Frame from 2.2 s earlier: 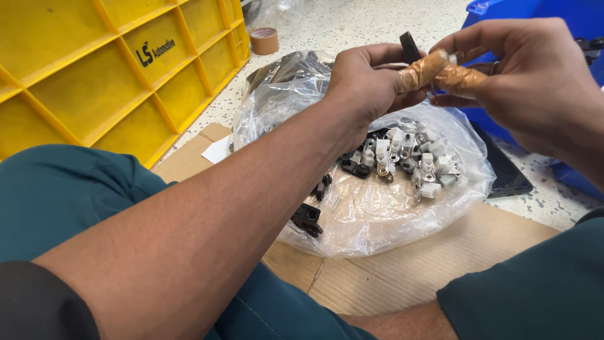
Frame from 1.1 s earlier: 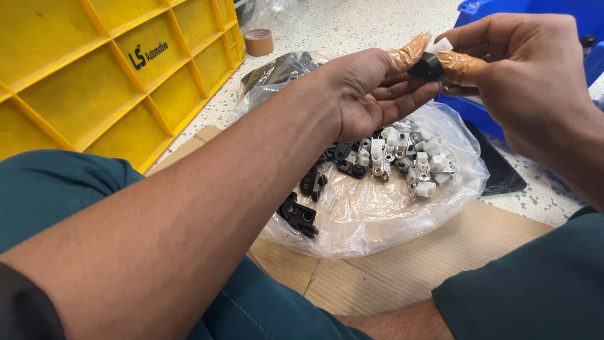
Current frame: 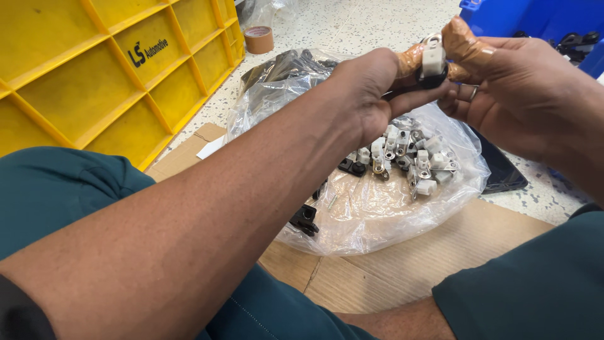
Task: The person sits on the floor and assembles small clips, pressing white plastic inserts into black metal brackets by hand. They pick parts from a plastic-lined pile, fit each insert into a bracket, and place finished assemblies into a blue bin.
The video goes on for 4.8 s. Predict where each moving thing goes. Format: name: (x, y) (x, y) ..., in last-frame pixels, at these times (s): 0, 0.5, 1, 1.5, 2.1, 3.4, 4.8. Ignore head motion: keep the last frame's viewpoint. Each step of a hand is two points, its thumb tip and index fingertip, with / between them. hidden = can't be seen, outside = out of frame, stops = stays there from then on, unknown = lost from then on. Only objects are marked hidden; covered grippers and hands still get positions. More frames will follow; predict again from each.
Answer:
black bracket: (431, 78) (452, 63) (458, 88) (420, 53) (428, 91) (418, 48) (418, 51)
white plastic insert: (433, 59) (462, 39) (472, 70) (434, 38) (411, 51) (435, 46) (434, 40)
left hand: (423, 58)/(438, 65) (440, 32)/(449, 44) (450, 52)/(454, 66) (426, 27)/(432, 56) (419, 70)/(430, 75) (430, 70)/(438, 44) (440, 66)/(443, 49)
right hand: (453, 32)/(430, 50) (475, 19)/(445, 21) (468, 22)/(434, 37) (465, 40)/(443, 47) (443, 64)/(430, 69) (487, 31)/(454, 45) (483, 18)/(449, 44)

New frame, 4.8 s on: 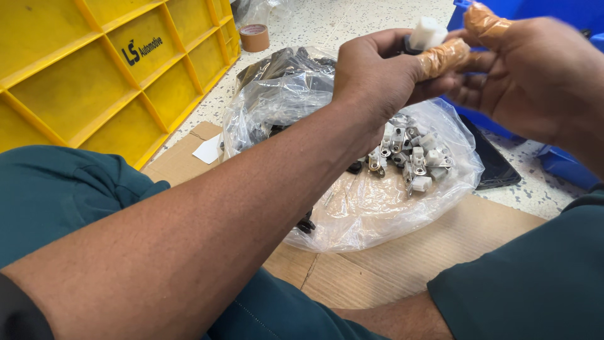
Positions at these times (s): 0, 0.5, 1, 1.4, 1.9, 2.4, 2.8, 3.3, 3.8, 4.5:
black bracket: hidden hidden hidden hidden (381, 99) (398, 69) (412, 37) (447, 36) (420, 74) (431, 81)
white plastic insert: hidden (421, 183) (414, 185) (407, 153) (434, 51) (420, 61) (434, 36) (438, 67) (439, 37) (435, 60)
left hand: (434, 60)/(437, 44) (307, 112)/(310, 107) (327, 158)/(327, 152) (344, 144)/(336, 136) (396, 82)/(400, 92) (397, 55)/(402, 66) (396, 46)/(409, 39) (414, 52)/(413, 25) (408, 66)/(408, 49) (422, 61)/(436, 68)
right hand: (476, 12)/(443, 39) (460, 94)/(460, 89) (405, 196)/(409, 176) (400, 156)/(400, 153) (443, 55)/(429, 45) (424, 76)/(424, 48) (443, 50)/(430, 30) (464, 41)/(439, 45) (450, 50)/(439, 37) (465, 28)/(438, 35)

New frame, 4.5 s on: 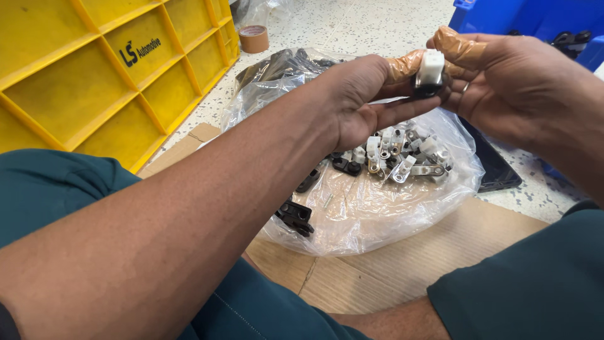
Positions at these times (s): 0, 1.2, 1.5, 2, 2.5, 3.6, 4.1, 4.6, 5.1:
black bracket: (428, 88) (445, 96) (433, 97) (423, 73) (450, 77) hidden hidden hidden hidden
white plastic insert: (431, 67) (456, 77) (448, 79) (396, 48) (427, 44) hidden hidden hidden hidden
black bracket: hidden hidden hidden hidden hidden hidden hidden (360, 94) (390, 89)
white plastic insert: hidden hidden hidden hidden hidden (405, 170) (408, 172) (437, 78) (416, 70)
left hand: (418, 68)/(432, 75) (442, 63)/(443, 76) (443, 65)/(441, 77) (406, 67)/(399, 58) (424, 66)/(436, 69) (327, 92)/(320, 87) (317, 169)/(323, 159) (368, 78)/(382, 75) (398, 72)/(404, 88)
right hand: (460, 36)/(434, 42) (448, 34)/(422, 38) (429, 42)/(408, 65) (450, 40)/(428, 59) (457, 30)/(438, 44) (505, 39)/(489, 47) (410, 174)/(410, 165) (441, 89)/(433, 75) (419, 86)/(417, 60)

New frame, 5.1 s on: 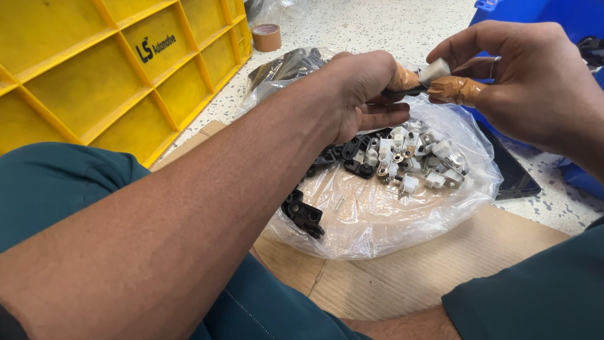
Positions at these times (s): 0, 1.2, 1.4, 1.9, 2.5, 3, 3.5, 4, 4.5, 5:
black bracket: (404, 92) (435, 61) (441, 74) (447, 62) (458, 67) (476, 75) (474, 97) (472, 81) (471, 66) (477, 85)
white plastic insert: (434, 72) (455, 41) (464, 34) (447, 35) (461, 43) (495, 50) (490, 76) (428, 48) (443, 42) (462, 45)
left hand: (413, 74)/(418, 90) (429, 47)/(441, 63) (420, 65)/(429, 58) (421, 56)/(427, 39) (442, 39)/(454, 50) (476, 32)/(479, 50) (479, 57)/(478, 74) (439, 64)/(428, 59) (444, 56)/(458, 68) (468, 72)/(475, 70)
right hand: (435, 88)/(433, 62) (460, 51)/(452, 33) (464, 53)/(450, 32) (470, 45)/(449, 44) (481, 29)/(452, 30) (489, 7)/(461, 20) (479, 23)/(453, 32) (472, 52)/(446, 63) (482, 35)/(464, 47) (482, 26)/(449, 39)

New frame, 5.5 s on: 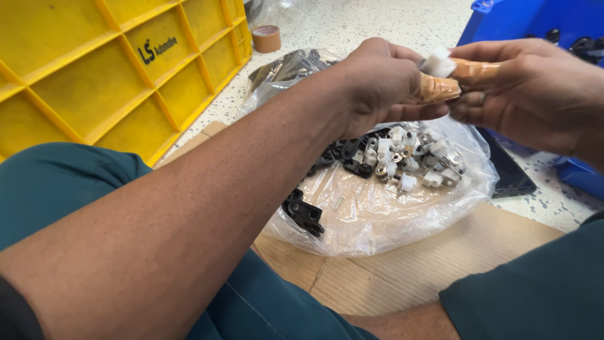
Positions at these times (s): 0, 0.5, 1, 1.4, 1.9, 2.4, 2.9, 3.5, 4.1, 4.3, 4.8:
black bracket: hidden hidden hidden hidden (332, 127) (316, 124) (360, 71) outside (399, 138) (391, 138) (396, 149)
white plastic insert: (408, 182) (408, 182) (391, 197) (403, 151) hidden hidden hidden hidden (540, 11) (446, 100) (407, 134)
left hand: (435, 85)/(438, 74) (326, 119)/(330, 117) (322, 150)/(324, 151) (318, 159)/(317, 149) (322, 127)/(315, 123) (312, 121)/(298, 108) (353, 65)/(350, 69) outside (392, 128)/(395, 130) (390, 131)/(388, 131) (390, 141)/(388, 143)
right hand: (474, 55)/(450, 63) (413, 158)/(424, 156) (385, 212)/(391, 196) (403, 146)/(390, 143) (525, 17)/(503, 5) outside outside outside (543, 37)/(525, 25) (460, 109)/(450, 97) (416, 160)/(419, 138)

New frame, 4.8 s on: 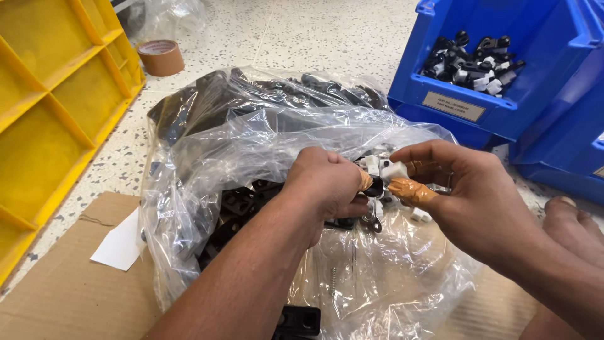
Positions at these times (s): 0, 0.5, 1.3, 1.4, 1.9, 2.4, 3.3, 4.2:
black bracket: (374, 187) (381, 163) (417, 123) (412, 134) (416, 149) (408, 131) (420, 159) (430, 162)
white plastic insert: (394, 173) (406, 166) (433, 110) (424, 118) (427, 119) (410, 103) (430, 140) (436, 142)
left hand: (365, 179)/(362, 181) (376, 166)/(386, 165) (374, 128)/(379, 123) (377, 136)/(393, 147) (392, 146)/(398, 133) (386, 122)/(396, 106) (409, 125)/(420, 135) (424, 127)/(427, 135)
right hand: (399, 194)/(392, 166) (405, 180)/(401, 160) (457, 133)/(435, 113) (438, 131)/(425, 113) (444, 136)/(432, 119) (442, 129)/(416, 126) (441, 136)/(422, 123) (431, 110)/(411, 113)

